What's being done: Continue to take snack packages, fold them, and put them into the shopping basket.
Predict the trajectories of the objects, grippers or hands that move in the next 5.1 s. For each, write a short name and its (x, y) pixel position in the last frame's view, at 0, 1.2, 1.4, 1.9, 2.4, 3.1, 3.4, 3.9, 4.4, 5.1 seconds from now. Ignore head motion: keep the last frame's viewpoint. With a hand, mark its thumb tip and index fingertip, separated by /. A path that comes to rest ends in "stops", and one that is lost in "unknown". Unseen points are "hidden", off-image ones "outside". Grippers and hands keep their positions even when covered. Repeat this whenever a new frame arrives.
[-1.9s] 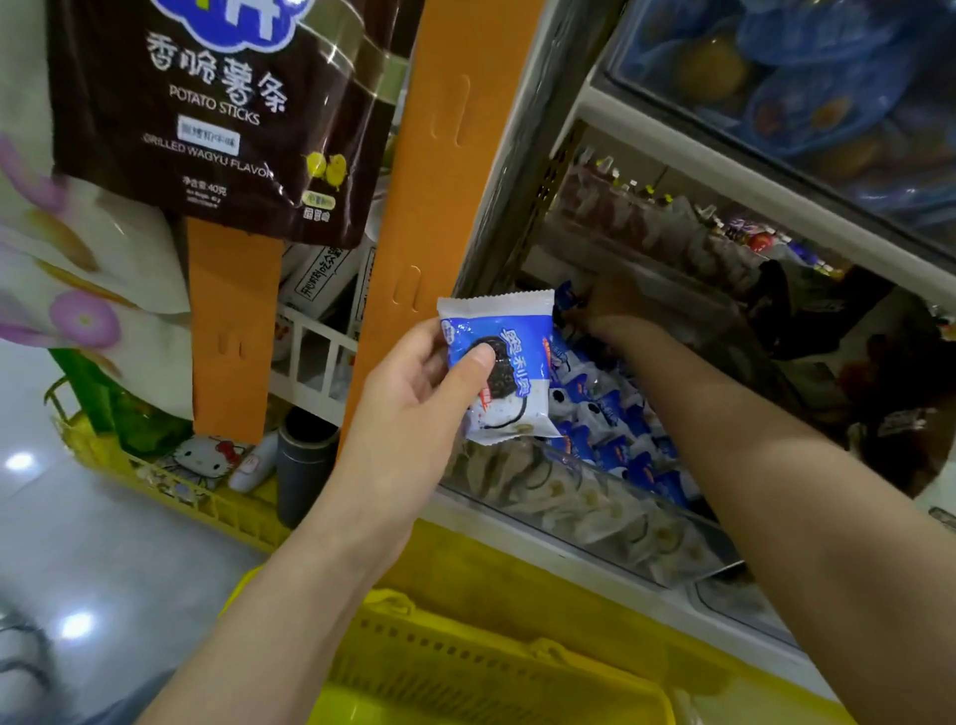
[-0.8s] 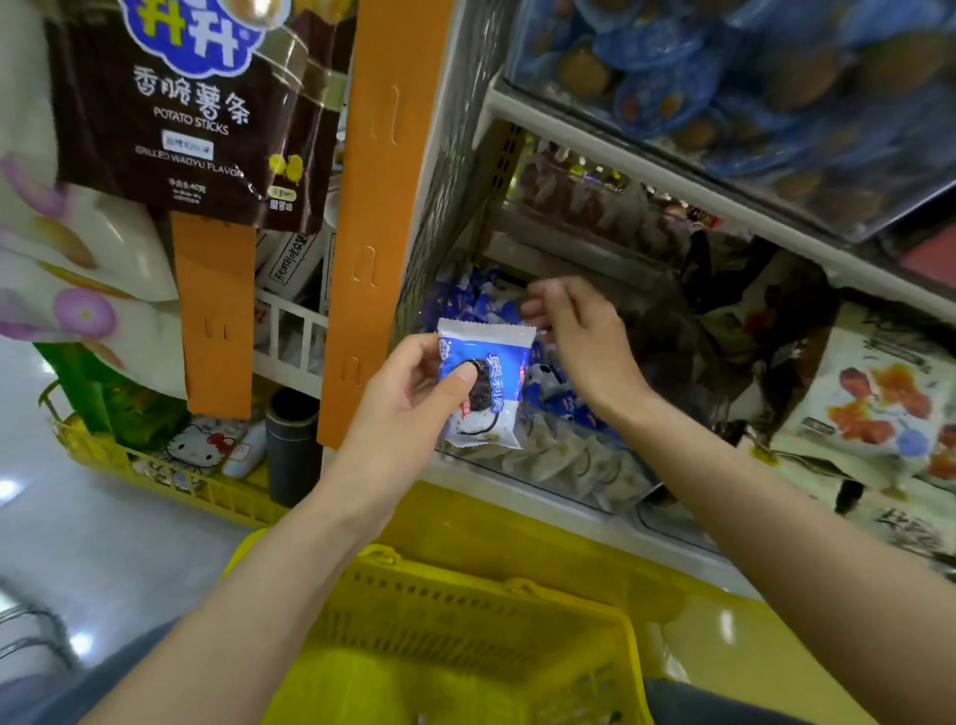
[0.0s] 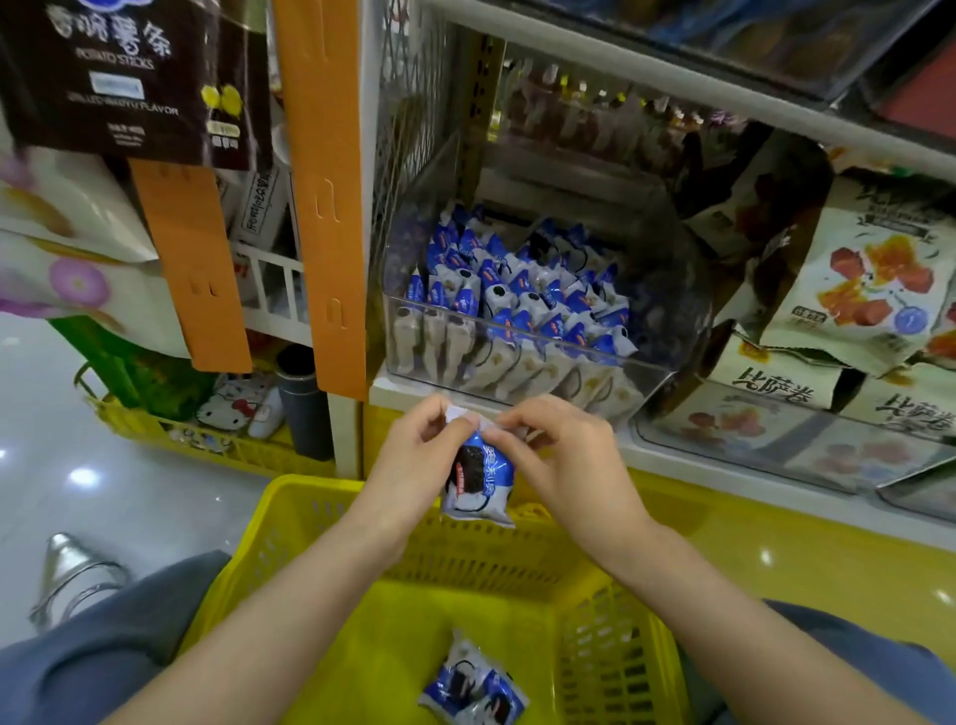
blue and white Oreo snack packet: (478, 468) (479, 484) (479, 494) (503, 443) (467, 425) (505, 445) (494, 461) (482, 470) (504, 444) (453, 419)
left hand: (475, 410)/(460, 438) (457, 423)/(471, 444) (470, 431)/(481, 457) (469, 446)/(469, 437) (457, 423)/(476, 418) (493, 457)/(503, 423) (476, 442)/(478, 420) (460, 428)/(455, 448) (492, 437)/(505, 419) (442, 382)/(457, 394)
right hand: (486, 428)/(490, 434) (467, 456)/(474, 433) (481, 447)/(486, 455) (525, 407)/(527, 417) (480, 455)/(480, 447) (494, 446)/(498, 434) (472, 463)/(482, 435) (464, 483)/(470, 443) (484, 450)/(500, 415) (473, 461)/(485, 427)

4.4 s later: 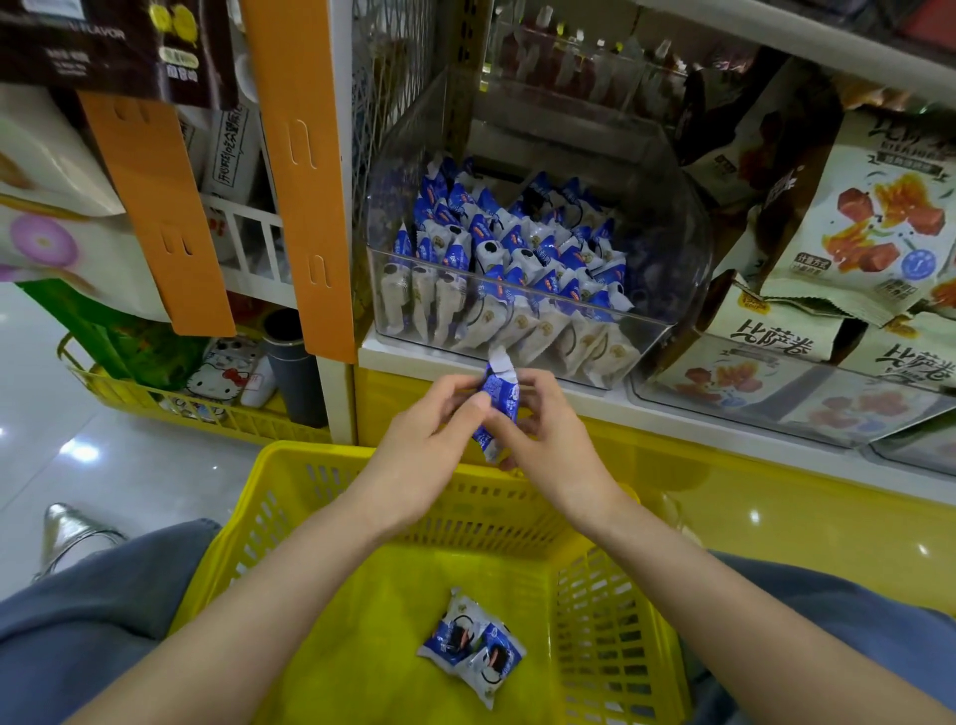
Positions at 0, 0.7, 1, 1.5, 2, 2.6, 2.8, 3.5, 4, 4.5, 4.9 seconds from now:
blue and white Oreo snack packet: (497, 404) (444, 379) (448, 371) (557, 181) (504, 163) hidden hidden hidden hidden hidden hidden
blue and white Oreo snack packet: hidden hidden hidden hidden hidden hidden hidden (533, 186) (459, 455) (483, 430) (492, 453)
left hand: (484, 396)/(498, 378) (432, 341)/(448, 354) (432, 321)/(456, 339) (470, 241)/(473, 218) (473, 265)/(460, 288) (476, 264)/(469, 285) (473, 266)/(466, 284) (471, 302)/(493, 278) (449, 387)/(458, 419) (491, 420)/(489, 426) (450, 410)/(460, 425)
right hand: (477, 410)/(493, 375) (466, 420)/(477, 385) (468, 412)/(473, 367) (564, 201)/(569, 191) (503, 164)/(513, 169) (549, 152)/(549, 178) (524, 184)/(534, 190) (550, 150)/(551, 145) (468, 418)/(467, 415) (498, 394)/(510, 407) (488, 505)/(497, 449)

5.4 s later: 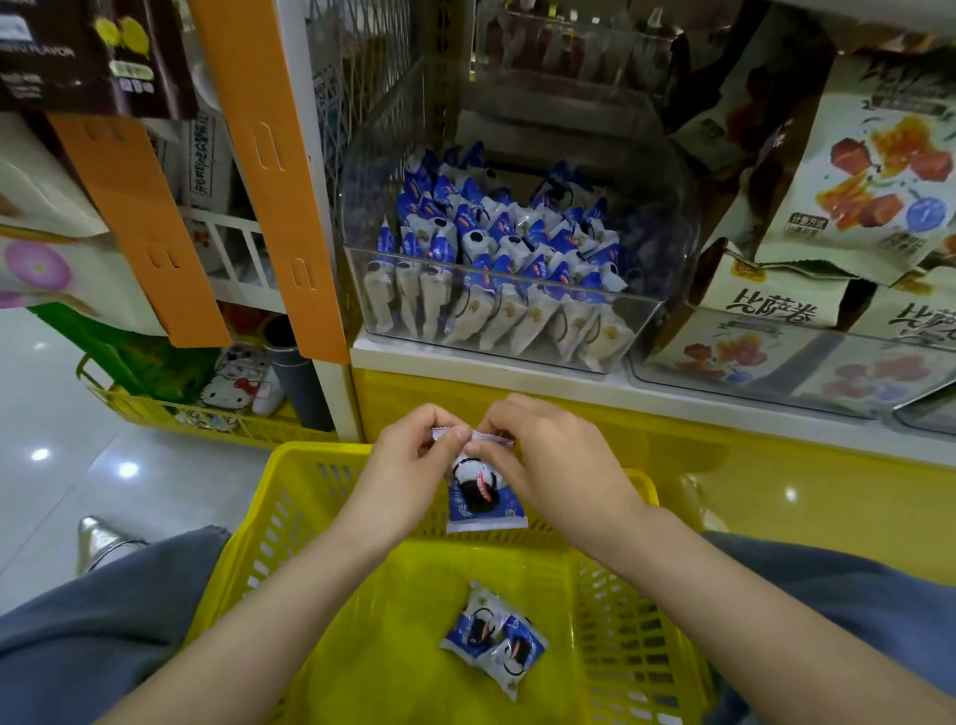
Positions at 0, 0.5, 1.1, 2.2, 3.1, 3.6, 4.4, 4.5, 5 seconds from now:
blue and white Oreo snack packet: (481, 480) (478, 419) (483, 421) (478, 423) (491, 315) (546, 134) hidden hidden hidden
left hand: (468, 421)/(474, 439) (436, 387)/(488, 423) (471, 413)/(467, 371) (465, 413)/(478, 389) (456, 299)/(462, 277) (431, 261)/(431, 279) (427, 251)/(435, 273) (426, 251)/(439, 273) (430, 259)/(441, 273)
right hand: (460, 441)/(480, 437) (475, 436)/(487, 431) (485, 408)/(483, 413) (472, 406)/(474, 374) (506, 325)/(502, 294) (543, 114)/(554, 113) (554, 115)/(557, 143) (562, 134)/(567, 152) (550, 136)/(555, 138)

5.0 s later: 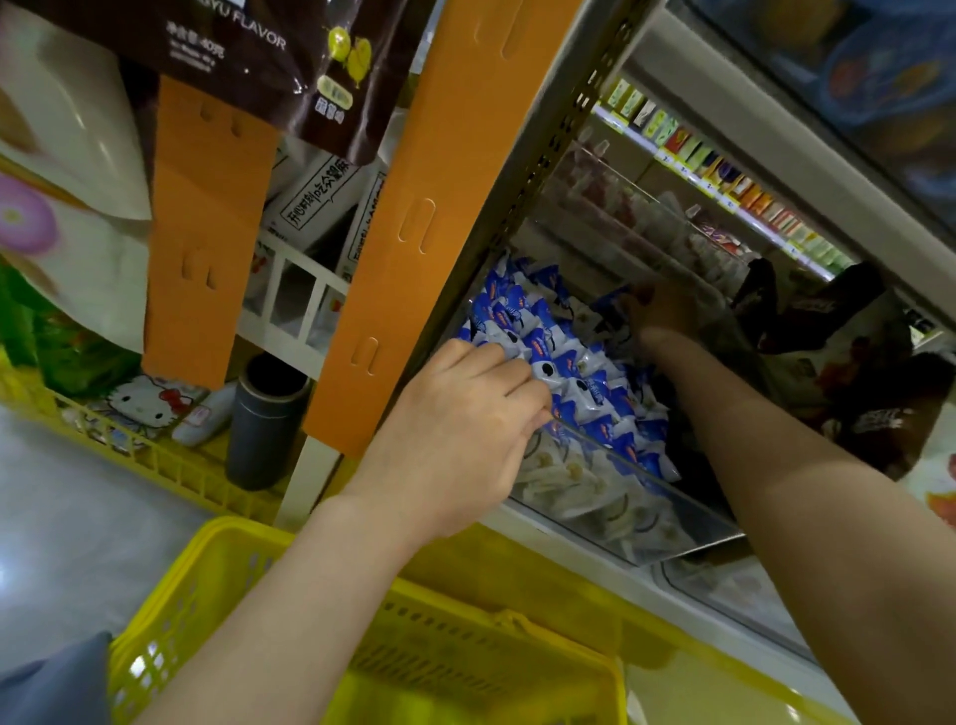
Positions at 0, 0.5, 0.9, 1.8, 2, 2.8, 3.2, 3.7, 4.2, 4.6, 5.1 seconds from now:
blue and white Oreo snack packet: (615, 305) (655, 370) (579, 606) (552, 600) (538, 581) (514, 615) (512, 649) (530, 593) (513, 607) (506, 594) (469, 569)
left hand: (536, 405)/(527, 412) (552, 452)/(575, 443) (569, 534)/(584, 551) (561, 601)/(554, 592) (549, 587)/(542, 567) (517, 547)/(522, 576) (528, 567)/(522, 603) (540, 576)/(542, 546) (526, 579)/(532, 557) (526, 583)/(513, 533) (481, 557)/(478, 528)
right hand: (626, 290)/(624, 291) (702, 345)/(696, 319) (599, 550)/(588, 544) (587, 551)/(589, 558) (584, 545)/(571, 546) (523, 590)/(532, 563) (535, 606)/(538, 603) (575, 556)/(540, 541) (542, 588)/(522, 543) (528, 590)/(513, 534) (507, 591)/(506, 537)

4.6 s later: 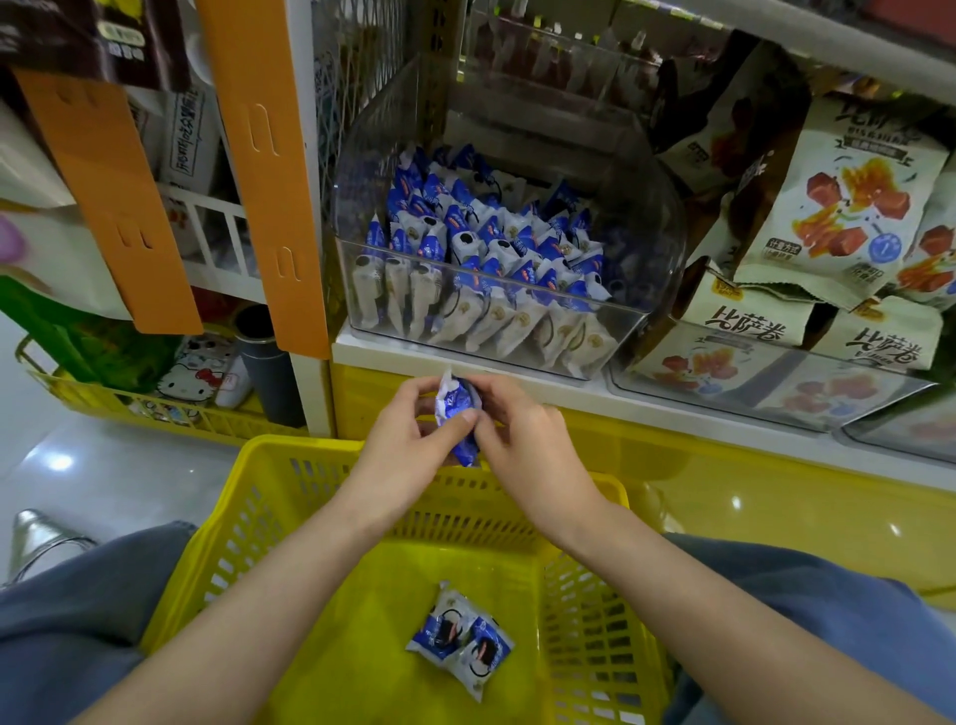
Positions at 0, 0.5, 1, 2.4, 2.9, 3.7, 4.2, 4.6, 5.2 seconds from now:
blue and white Oreo snack packet: (459, 419) (429, 410) (468, 397) (487, 364) (543, 151) hidden hidden hidden hidden
left hand: (470, 406)/(458, 375) (437, 400)/(436, 382) (456, 387)/(446, 375) (472, 342)/(482, 328) (451, 260)/(443, 265) (442, 254)/(442, 271) (440, 255)/(441, 270) (440, 255)/(446, 274) (449, 274)/(466, 261)
right hand: (474, 411)/(453, 373) (456, 415)/(452, 379) (491, 372)/(479, 396) (498, 388)/(493, 348) (552, 146)/(568, 128) (524, 163)/(527, 172) (556, 163)/(565, 173) (564, 165)/(560, 187) (515, 139)/(505, 145)

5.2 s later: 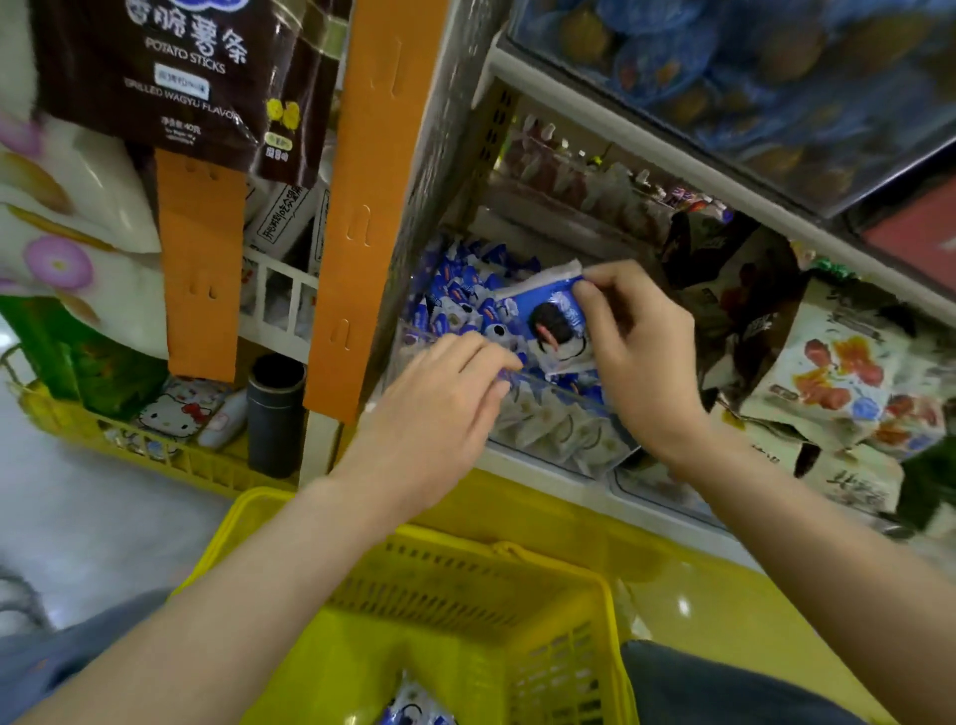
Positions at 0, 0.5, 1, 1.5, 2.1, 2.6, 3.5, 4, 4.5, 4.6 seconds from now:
blue and white Oreo snack packet: (550, 320) (497, 566) (465, 656) (475, 578) (469, 645) (485, 651) (472, 594) (460, 573) (464, 568) (453, 549)
left hand: (506, 376)/(519, 364) (499, 516)/(503, 520) (466, 583)/(462, 615) (467, 594)/(454, 575) (469, 577)/(473, 602) (480, 569)/(483, 613) (488, 567)/(479, 559) (469, 549)/(464, 551) (477, 564)/(445, 527) (467, 544)/(434, 516)
right hand: (581, 275)/(569, 275) (500, 507)/(499, 522) (473, 598)/(485, 615) (503, 567)/(503, 561) (478, 586)/(482, 601) (485, 595)/(486, 592) (481, 579)/(475, 554) (475, 572)/(476, 548) (494, 561)/(472, 549) (470, 584)/(465, 547)

